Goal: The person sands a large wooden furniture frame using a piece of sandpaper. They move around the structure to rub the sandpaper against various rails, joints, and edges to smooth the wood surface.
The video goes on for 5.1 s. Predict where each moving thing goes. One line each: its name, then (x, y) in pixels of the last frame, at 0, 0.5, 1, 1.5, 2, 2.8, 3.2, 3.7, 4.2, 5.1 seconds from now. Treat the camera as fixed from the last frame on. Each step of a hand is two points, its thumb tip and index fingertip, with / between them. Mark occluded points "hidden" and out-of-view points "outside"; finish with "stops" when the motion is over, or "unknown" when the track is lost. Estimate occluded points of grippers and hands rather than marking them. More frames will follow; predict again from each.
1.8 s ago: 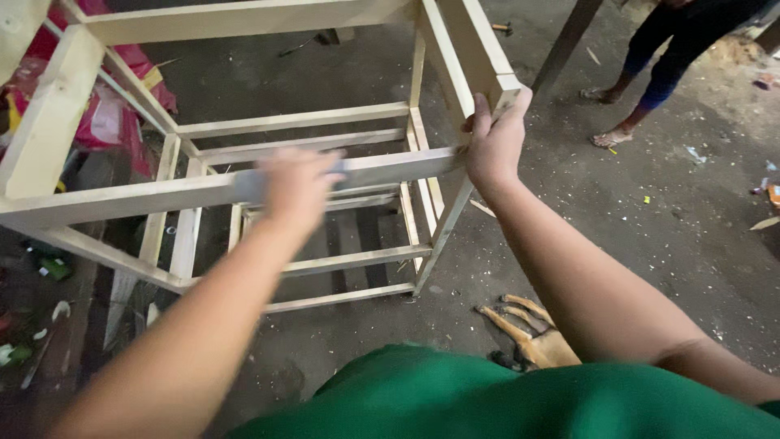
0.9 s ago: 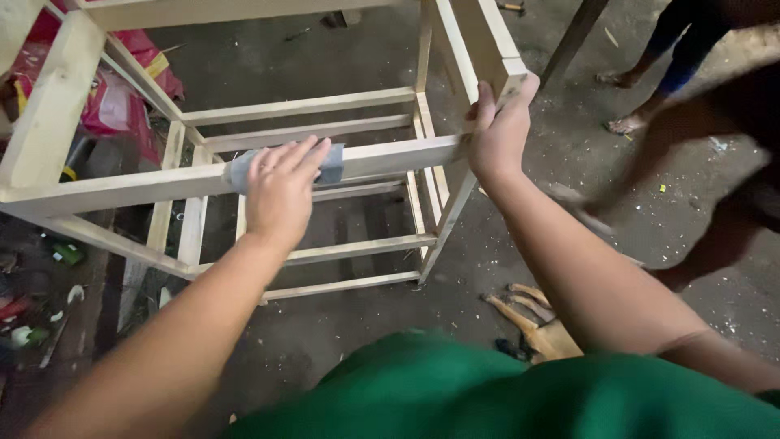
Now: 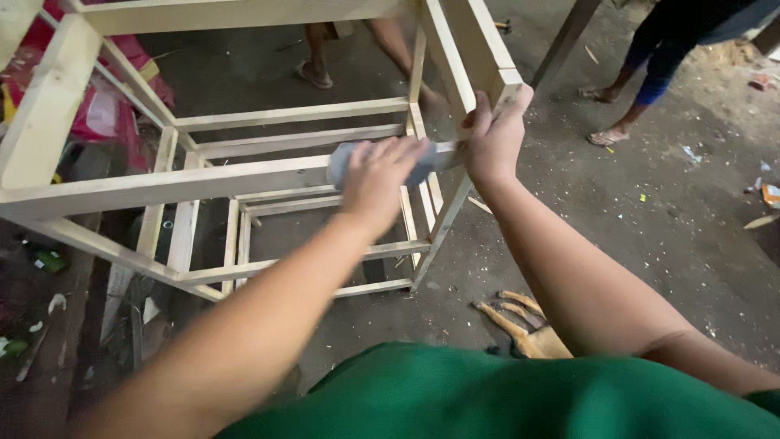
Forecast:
gray sandpaper sheet: (383, 162) (349, 170) (326, 172) (527, 222) (465, 190) (469, 195) (492, 152) (498, 73) (519, 29) (461, 16)
left hand: (394, 167)/(426, 142) (359, 182)/(383, 146) (328, 184)/(311, 137) (352, 160)/(326, 159) (459, 164)/(439, 152) (464, 161)/(438, 147) (482, 136)/(449, 135) (483, 137)/(443, 146) (483, 143)/(444, 160) (487, 152)/(440, 167)
right hand: (480, 97)/(509, 85) (482, 121)/(543, 72) (357, 185)/(325, 142) (523, 237)/(524, 215) (461, 204)/(455, 178) (465, 206)/(452, 186) (481, 168)/(470, 164) (490, 99)/(476, 97) (518, 65)/(497, 70) outside

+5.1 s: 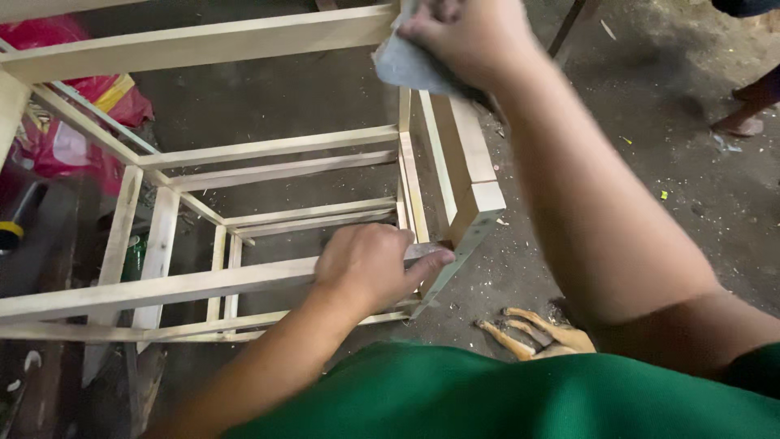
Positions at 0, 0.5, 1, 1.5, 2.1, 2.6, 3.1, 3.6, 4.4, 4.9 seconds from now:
gray sandpaper sheet: (417, 63) (423, 60) (423, 35) (463, 86) (458, 112) (228, 252) (259, 279) (271, 273) (95, 313) (220, 288)
left hand: (450, 259)/(395, 266) (453, 262)/(395, 269) (452, 263)/(396, 267) (459, 257)/(410, 243) (299, 272)/(312, 244) (181, 306)/(178, 286) (200, 311)/(191, 291) (186, 314)/(195, 287) outside/(5, 324) outside
right hand: (407, 31)/(436, 26) (425, 82)/(428, 16) (437, 67)/outside (452, 161)/(451, 50) (455, 138)/(443, 68) (240, 298)/(229, 211) (245, 338)/(246, 233) (289, 315)/(264, 241) (47, 351)/(98, 276) (204, 263)/(225, 271)

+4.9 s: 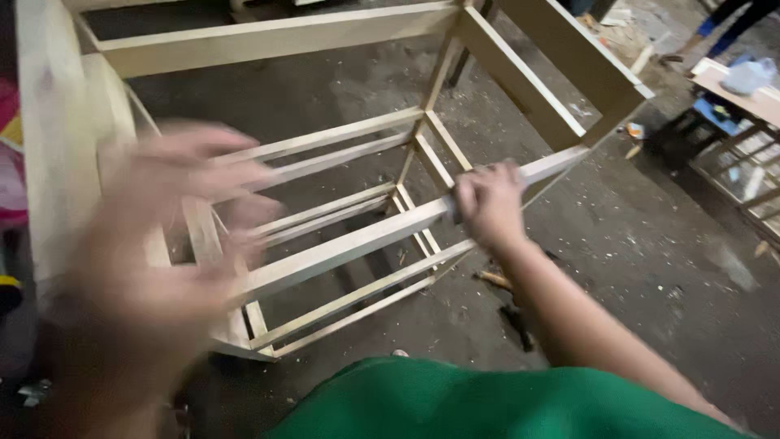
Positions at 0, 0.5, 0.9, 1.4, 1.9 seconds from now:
gray sandpaper sheet: (469, 199) (536, 175) (533, 170) (587, 137) (581, 137)
wooden furniture frame: (329, 168) (329, 168) (325, 169) (357, 163) (366, 152)
left hand: (262, 232)/(243, 191) (23, 206)/(62, 186) (29, 218)/(110, 196) (287, 160)/(291, 170) (264, 56)/(274, 63)
right hand: (462, 178)/(458, 190) (545, 150)/(532, 161) (546, 144)/(529, 156) (593, 120)/(576, 135) (590, 123)/(574, 134)

